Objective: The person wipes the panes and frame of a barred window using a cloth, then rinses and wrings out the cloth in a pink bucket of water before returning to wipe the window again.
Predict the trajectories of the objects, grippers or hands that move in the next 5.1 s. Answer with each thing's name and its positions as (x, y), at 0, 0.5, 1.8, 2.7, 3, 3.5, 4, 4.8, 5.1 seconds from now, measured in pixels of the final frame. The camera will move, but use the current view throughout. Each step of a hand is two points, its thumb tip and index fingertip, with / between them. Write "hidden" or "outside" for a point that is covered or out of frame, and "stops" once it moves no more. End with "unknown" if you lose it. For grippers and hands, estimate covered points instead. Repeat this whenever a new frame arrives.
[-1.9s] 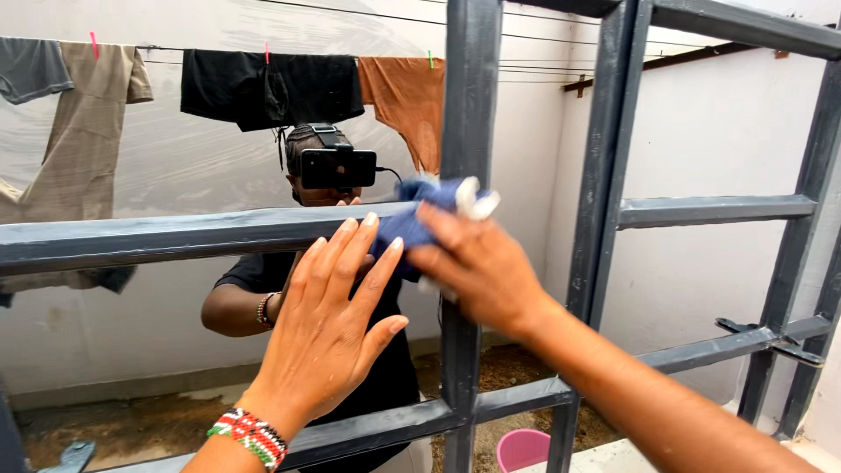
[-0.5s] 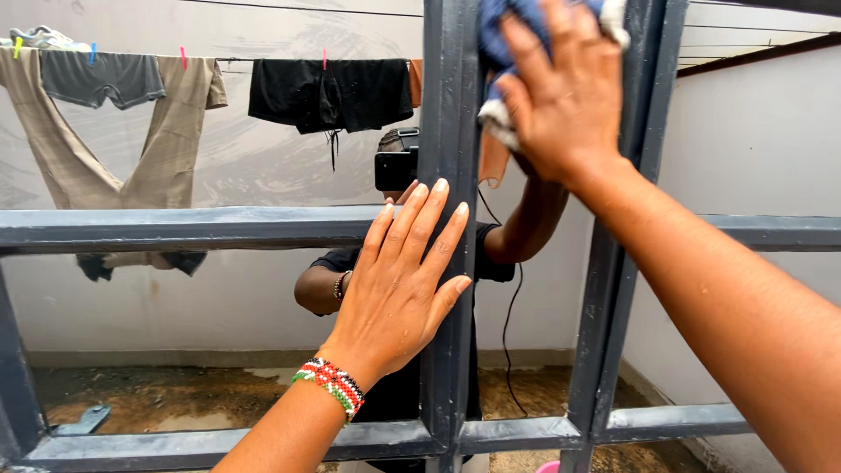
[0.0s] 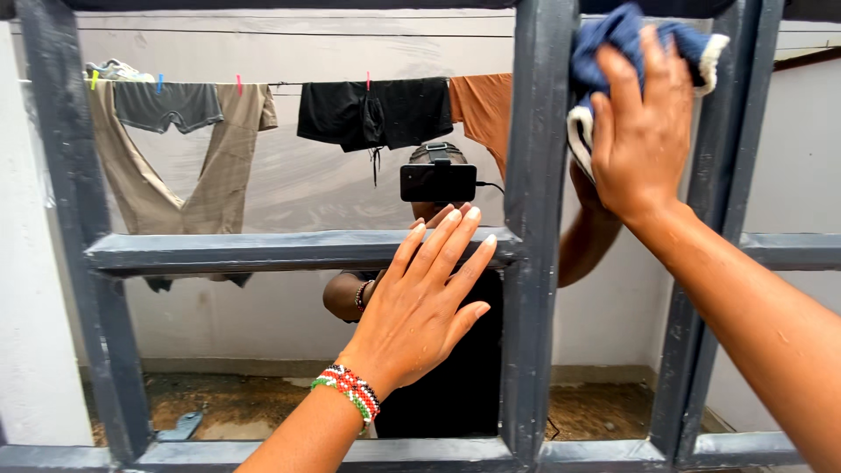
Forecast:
blue cloth with white trim: (637, 81) (481, 76) (375, 112) (170, 101) (175, 156) (345, 143) (319, 96) (182, 157) (268, 194)
left hand: (488, 308)/(492, 237) (343, 252)/(336, 170) (161, 143)/(106, 51) (76, 110)/outside (60, 97)/(9, 28) (106, 130)/(47, 66) (96, 128)/(49, 70) (59, 107)/(9, 46) (166, 135)/(114, 64)
right hand: (601, 98)/(615, 58) (433, 74)/(438, 35) (356, 155)/(342, 101) (138, 147)/(112, 89) (129, 220)/(106, 153) (316, 194)/(313, 127) (292, 137)/(280, 73) (148, 220)/(122, 182) (250, 249)/(230, 224)

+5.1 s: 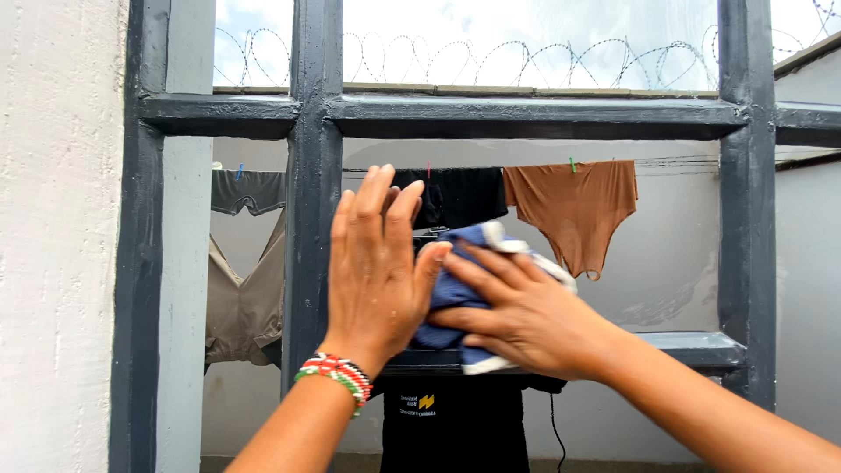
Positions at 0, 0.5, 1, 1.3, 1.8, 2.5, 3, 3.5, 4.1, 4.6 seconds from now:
blue cloth with white trim: (484, 292) (683, 213) (413, 237) (465, 186) (670, 231) (689, 299) (813, 314) (836, 280) outside (826, 440)
left hand: (446, 243)/(412, 184) (395, 258)/(357, 203) (400, 267)/(348, 196) (401, 267)/(355, 198) (407, 262)/(356, 200) (718, 345)/(723, 267) (820, 307)/(813, 235) (823, 282)/(771, 203) (823, 280)/(776, 203) (825, 278)/(769, 202)
right hand: (466, 347)/(441, 319) (628, 225)/(652, 172) (375, 298)/(352, 254) (440, 245)/(422, 199) (605, 231)/(641, 186) (725, 329)/(681, 314) (764, 343)/(767, 292) (780, 300)/(782, 258) (793, 197)/(822, 148) (768, 467)/(777, 424)

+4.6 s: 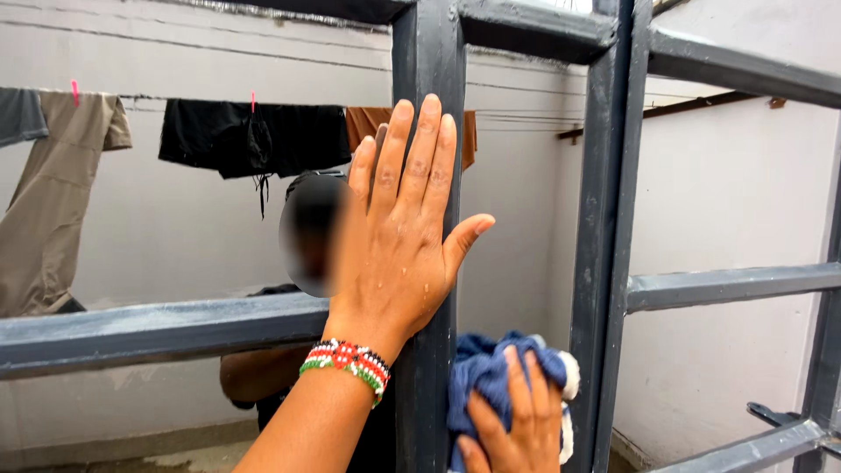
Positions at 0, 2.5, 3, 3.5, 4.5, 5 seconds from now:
blue cloth with white trim: (507, 394) hidden (549, 146) (532, 298) (524, 213) (461, 267)
left hand: (495, 219)/(442, 119) (495, 206)/(447, 120) (492, 208)/(446, 120) (496, 276)/(463, 191) (542, 413)/(505, 308) (465, 362)/(468, 258)

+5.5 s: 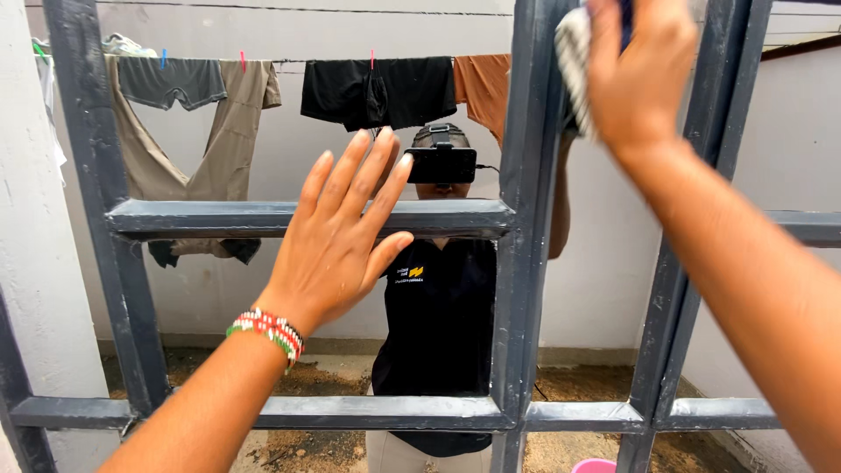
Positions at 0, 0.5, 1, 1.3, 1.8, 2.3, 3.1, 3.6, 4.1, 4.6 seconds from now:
blue cloth with white trim: (493, 229) (436, 270) (446, 278) (436, 339) (335, 317) (235, 263) (274, 356) (429, 278) (470, 377) (591, 388)
left hand: (412, 239)/(407, 160) (316, 312)/(284, 243) (288, 329)/(265, 261) (264, 329)/(238, 261) (206, 322)/(183, 254) (154, 322)/(126, 241) (224, 320)/(206, 246) (259, 319)/(256, 255) (328, 345)/(327, 291) (414, 369)/(402, 328)

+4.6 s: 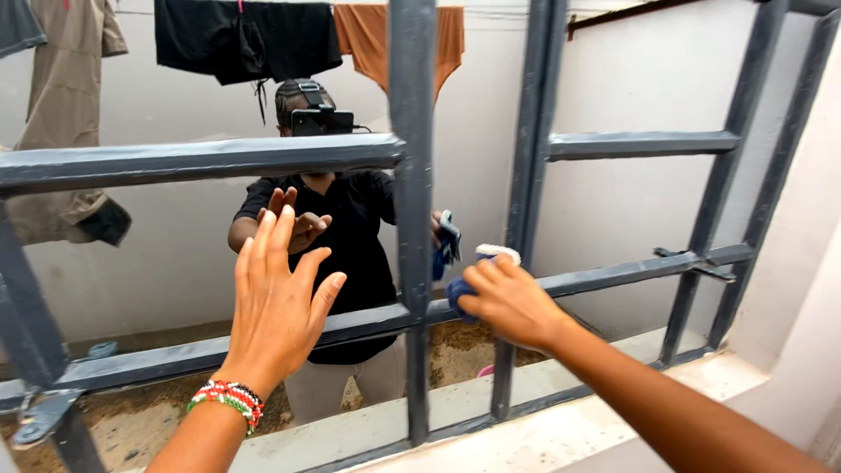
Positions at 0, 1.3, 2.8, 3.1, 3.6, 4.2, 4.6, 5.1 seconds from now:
blue cloth with white trim: (478, 280) (573, 152) (690, 187) (666, 181) (572, 199) (548, 256) (538, 280) (571, 267)
left hand: (341, 277)/(325, 249) (545, 220)/(528, 167) (585, 162)/(563, 118) (591, 161)/(566, 119) (589, 167)/(565, 122) (589, 167)/(570, 122) stops
right hand: (483, 305)/(469, 300) (563, 147)/(579, 124) (674, 192)/(692, 167) (651, 182)/(672, 164) (528, 235)/(550, 193) (522, 297)/(524, 256) (534, 313)/(527, 305) (547, 297)/(548, 265)

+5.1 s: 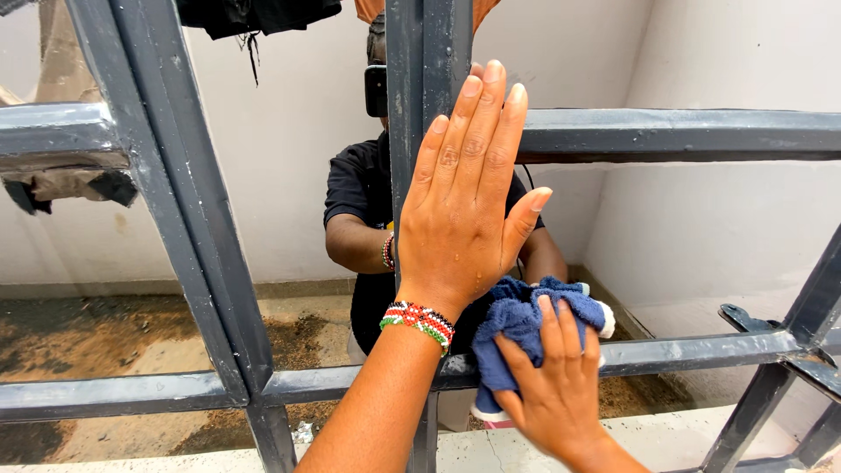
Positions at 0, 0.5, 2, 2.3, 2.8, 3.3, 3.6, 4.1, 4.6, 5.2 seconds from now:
blue cloth with white trim: (539, 339) (525, 301) outside outside outside outside outside (666, 141) (530, 151) outside
left hand: (549, 184)/(513, 94) (551, 191)/(515, 95) (834, 130)/outside outside outside outside outside (571, 44)/outside outside outside
right hand: (492, 380)/(499, 331) (424, 345)/(454, 288) outside (809, 216)/outside (814, 225)/outside (838, 166)/outside (822, 166)/outside (581, 175)/(624, 118) (464, 180)/(474, 122) outside

